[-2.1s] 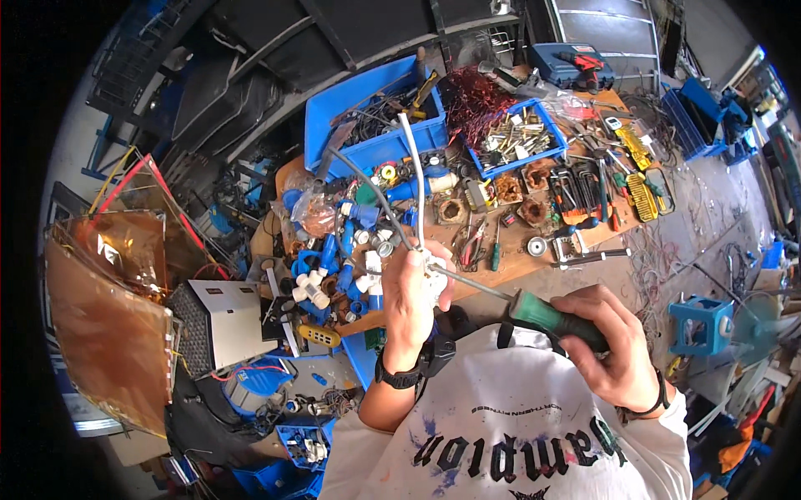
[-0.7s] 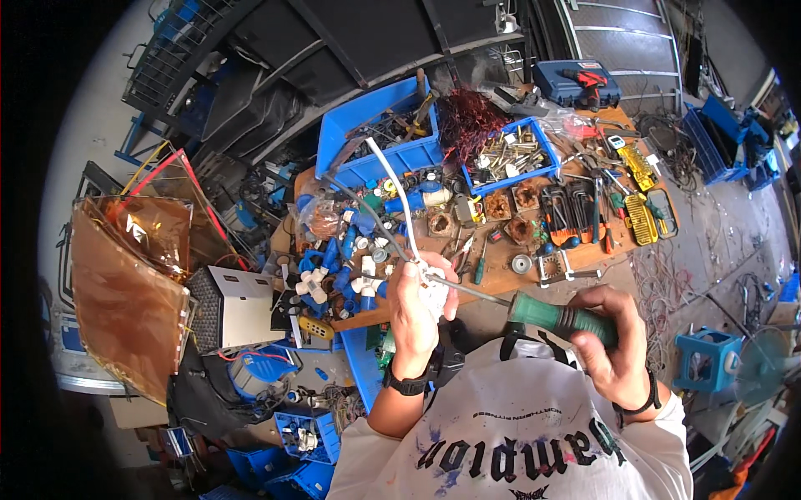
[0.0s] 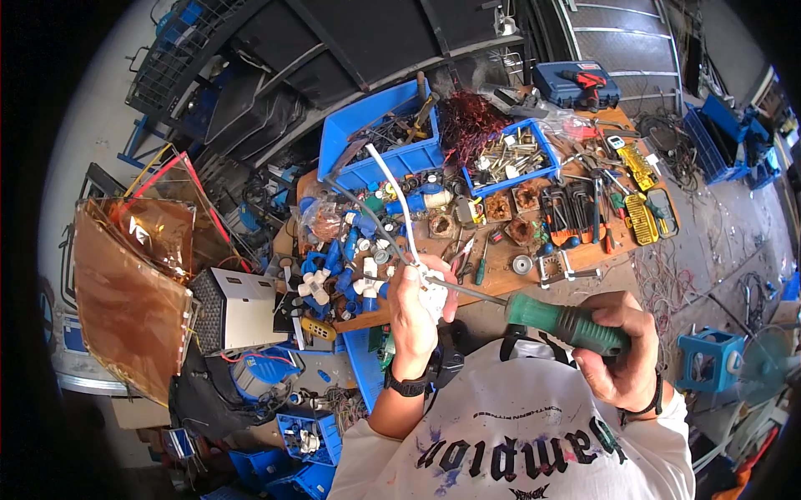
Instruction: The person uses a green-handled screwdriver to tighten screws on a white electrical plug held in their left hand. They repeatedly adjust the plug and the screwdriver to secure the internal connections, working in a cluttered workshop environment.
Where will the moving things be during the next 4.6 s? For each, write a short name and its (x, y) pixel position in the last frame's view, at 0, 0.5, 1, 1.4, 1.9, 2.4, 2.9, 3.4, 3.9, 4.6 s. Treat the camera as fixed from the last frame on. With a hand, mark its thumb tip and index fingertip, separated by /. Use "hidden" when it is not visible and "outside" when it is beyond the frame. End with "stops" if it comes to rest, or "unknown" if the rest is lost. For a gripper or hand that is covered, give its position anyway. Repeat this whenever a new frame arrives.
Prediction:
green-handled screwdriver: (526, 310) (526, 317) (524, 333) (522, 312) (566, 247) (518, 219) (559, 195) (509, 220) (430, 211) (585, 275)
white electrical plug: (432, 294) (439, 296) (438, 301) (431, 302) (460, 315) (496, 332) (497, 328) (482, 326) (425, 322) (360, 280)
white wire piece: (402, 200) (412, 205) (411, 211) (396, 212) (451, 211) (495, 214) (542, 196) (493, 230) (432, 242) hidden
dark gray wire piece: (372, 217) (382, 219) (379, 221) (371, 227) (434, 223) (490, 231) (494, 235) (482, 236) (421, 255) (562, 273)
left hand: (401, 267)/(441, 269) (408, 269)/(450, 273) (408, 274)/(449, 278) (398, 275)/(440, 279) (441, 278)/(479, 302) (482, 290)/(519, 321) (484, 292)/(519, 321) (468, 289)/(503, 319) (407, 285)/(449, 320) (354, 258)/(375, 269)
right hand: (568, 355)/(600, 316) (573, 352)/(580, 336) (569, 377)/(574, 376) (565, 353)/(581, 306) (558, 311)/(561, 285) (510, 283)/(510, 268) (539, 242)/(537, 238) (503, 261)/(499, 260) (428, 255)/(427, 251) (558, 284)/(564, 284)

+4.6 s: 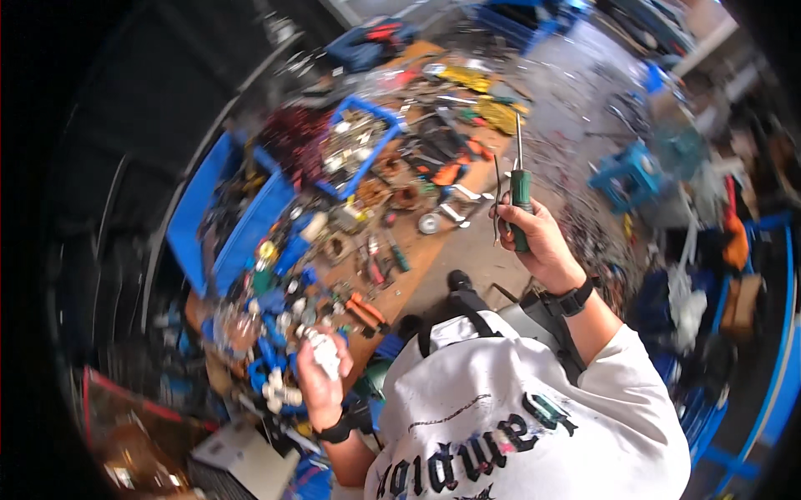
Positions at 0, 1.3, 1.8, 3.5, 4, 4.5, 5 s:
green-handled screwdriver: (519, 184) (399, 335) (374, 397) (368, 396) (369, 400) (373, 375) (382, 367)
white electrical plug: (324, 355) (303, 400) (285, 422) (284, 417) (283, 421) (273, 433) (264, 408)
left hand: (301, 340)/(327, 333) (312, 418)/(304, 369) (303, 430)/(282, 399) (294, 430)/(283, 387) (293, 435)/(282, 386) (284, 459)/(269, 384) (278, 420)/(242, 377)
right hand: (503, 209)/(506, 205) (426, 377)/(414, 341) (415, 416)/(386, 388) (412, 419)/(387, 388) (417, 419)/(382, 390) (423, 393)/(401, 371) (419, 396)/(416, 359)

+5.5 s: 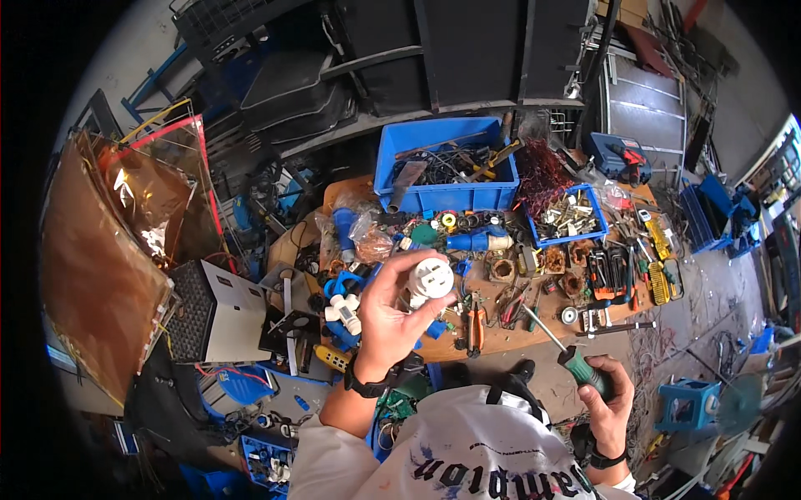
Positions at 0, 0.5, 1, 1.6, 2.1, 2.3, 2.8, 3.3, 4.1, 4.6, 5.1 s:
green-handled screwdriver: (568, 355) (558, 364) (612, 344) (625, 288) (635, 291) (635, 291) (642, 305) (670, 299) (683, 281) (687, 285) (693, 287)
white electrical plug: (429, 281) (476, 324) (524, 319) (547, 323) (604, 342) (613, 342) (620, 346) (643, 357) (658, 344) (658, 343) (659, 350)
left hand: (449, 297)/(430, 258) (492, 355)/(486, 299) (532, 345)/(531, 313) (565, 336)/(555, 313) (620, 355)/(600, 334) (628, 355)/(610, 332) (627, 360)/(613, 342) (652, 365)/(639, 342) (643, 353)/(648, 345) (657, 359)/(645, 340) (654, 364)/(648, 351)
right hand: (579, 388)/(590, 367) (559, 402)/(567, 374) (607, 359)/(597, 339) (611, 335)/(617, 310) (626, 326)/(615, 297) (637, 326)/(624, 290) (635, 337)/(629, 311) (661, 345)/(660, 319) (674, 322)/(670, 302) (679, 325)/(671, 301) (678, 330)/(677, 308)

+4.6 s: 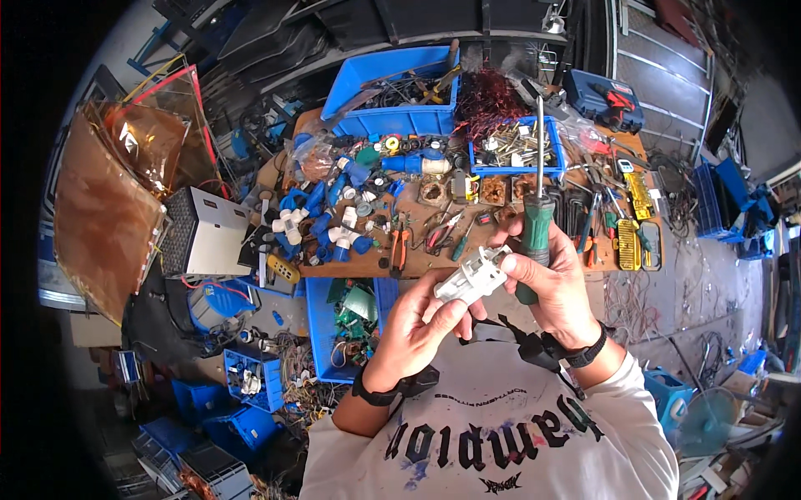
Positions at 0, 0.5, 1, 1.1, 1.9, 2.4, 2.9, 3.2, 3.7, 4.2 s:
green-handled screwdriver: (538, 206) (560, 215) (565, 231) (559, 231) (541, 249) (520, 248) (544, 279) (574, 298) (590, 309) (582, 296)
white electrical plug: (471, 280) (473, 291) (467, 309) (465, 307) (449, 314) (452, 310) (417, 286) (420, 284) (428, 294) (435, 297)
left hand: (461, 302)/(471, 274) (453, 307)/(474, 290) (452, 328)/(468, 296) (449, 328)/(465, 297) (439, 326)/(447, 289) (467, 349)/(462, 286) (449, 317)/(416, 256) (453, 313)/(420, 256) (461, 322)/(427, 268) (468, 324)/(437, 275)
right hand: (504, 262)/(510, 227) (510, 272)/(526, 241) (501, 295)/(522, 259) (497, 297)/(517, 259) (483, 327)/(498, 284) (476, 327)/(485, 271) (580, 325)/(575, 278) (610, 352)/(649, 291) (667, 354)/(704, 249) (660, 345)/(698, 231)

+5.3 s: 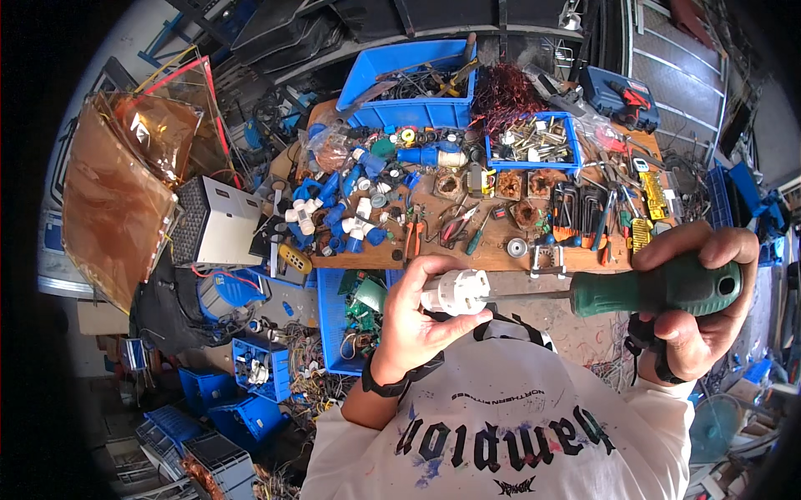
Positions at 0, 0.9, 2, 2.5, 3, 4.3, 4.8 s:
green-handled screwdriver: (601, 294) (600, 319) (556, 303) (550, 290) (509, 287) (278, 190) (266, 188)
white electrical plug: (456, 292) (460, 309) (443, 303) (447, 303) (428, 303) (323, 232) (315, 234)
left hand: (487, 319)/(458, 270) (486, 340)/(464, 287) (473, 302)/(455, 291) (476, 302)/(459, 293) (448, 293)/(434, 288) (338, 235)/(327, 226) (327, 239)/(319, 229)
right hand: (654, 346)/(714, 249) (640, 392)/(700, 299) (577, 345)/(608, 263) (605, 316)/(626, 230) (566, 339)/(584, 258) (262, 193)/(302, 149) (232, 187)/(291, 124)

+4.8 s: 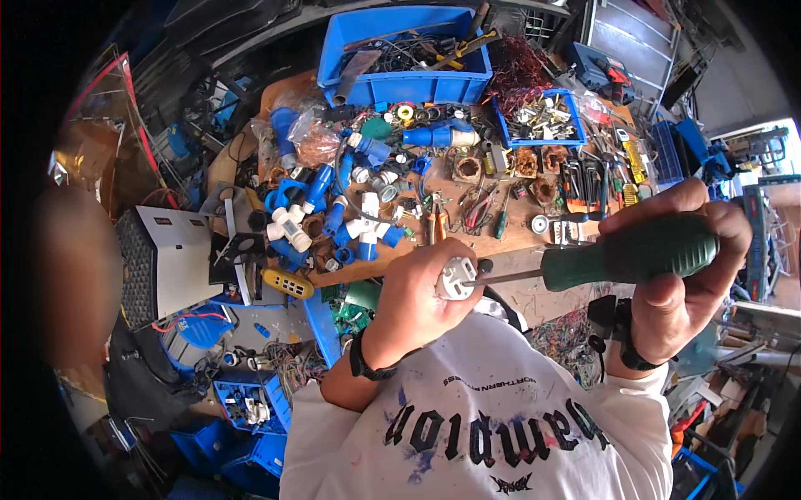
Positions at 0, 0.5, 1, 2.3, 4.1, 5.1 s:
green-handled screwdriver: (579, 265) (571, 284) (569, 291) (572, 300) (569, 310) (578, 316)
white electrical plug: (457, 278) (449, 283) (448, 292) (453, 299) (444, 311) (446, 307)
left hand: (479, 282)/(469, 271) (476, 292)/(464, 279) (477, 301)/(462, 289) (483, 311)/(467, 297) (476, 323)/(460, 308) (479, 320)/(465, 304)
right hand: (675, 310)/(696, 197) (661, 334)/(693, 194) (662, 359)/(700, 188) (643, 333)/(656, 229) (666, 341)/(691, 172) (681, 355)/(682, 195)

